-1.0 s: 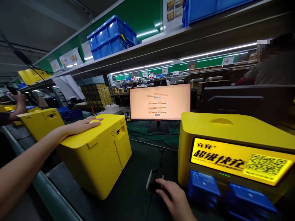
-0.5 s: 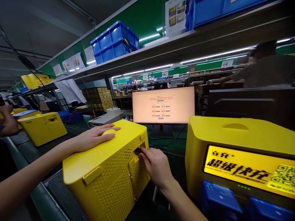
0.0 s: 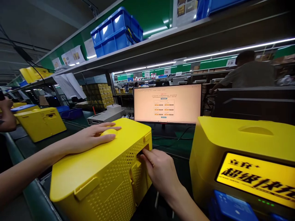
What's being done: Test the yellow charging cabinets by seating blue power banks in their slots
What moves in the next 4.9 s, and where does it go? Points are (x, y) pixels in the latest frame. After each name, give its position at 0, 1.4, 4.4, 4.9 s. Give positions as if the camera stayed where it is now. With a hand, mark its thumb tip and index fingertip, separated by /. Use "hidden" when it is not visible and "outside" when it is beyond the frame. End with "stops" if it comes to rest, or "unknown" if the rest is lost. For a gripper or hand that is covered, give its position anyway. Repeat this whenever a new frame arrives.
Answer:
yellow charging cabinet: (105, 173) (125, 143) stops
blue power bank: outside outside hidden (109, 190)
blue power bank: outside outside outside (200, 215)
left hand: (114, 135)/(119, 129) (172, 214)/(174, 193) unknown
right hand: (144, 155)/(141, 155) outside/(277, 206) unknown

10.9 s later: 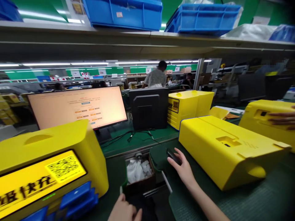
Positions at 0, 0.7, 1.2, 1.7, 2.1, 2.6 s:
yellow charging cabinet: (53, 171) (53, 171) (121, 156) (123, 154) (127, 150) (122, 153)
black computer mouse: (174, 157) (171, 168) (175, 174) stops
right hand: (170, 157)/(174, 149) (169, 171)/(170, 160) (155, 177)/(156, 161) (146, 177)/(151, 159) (147, 181)/(152, 163) (145, 182)/(150, 163)

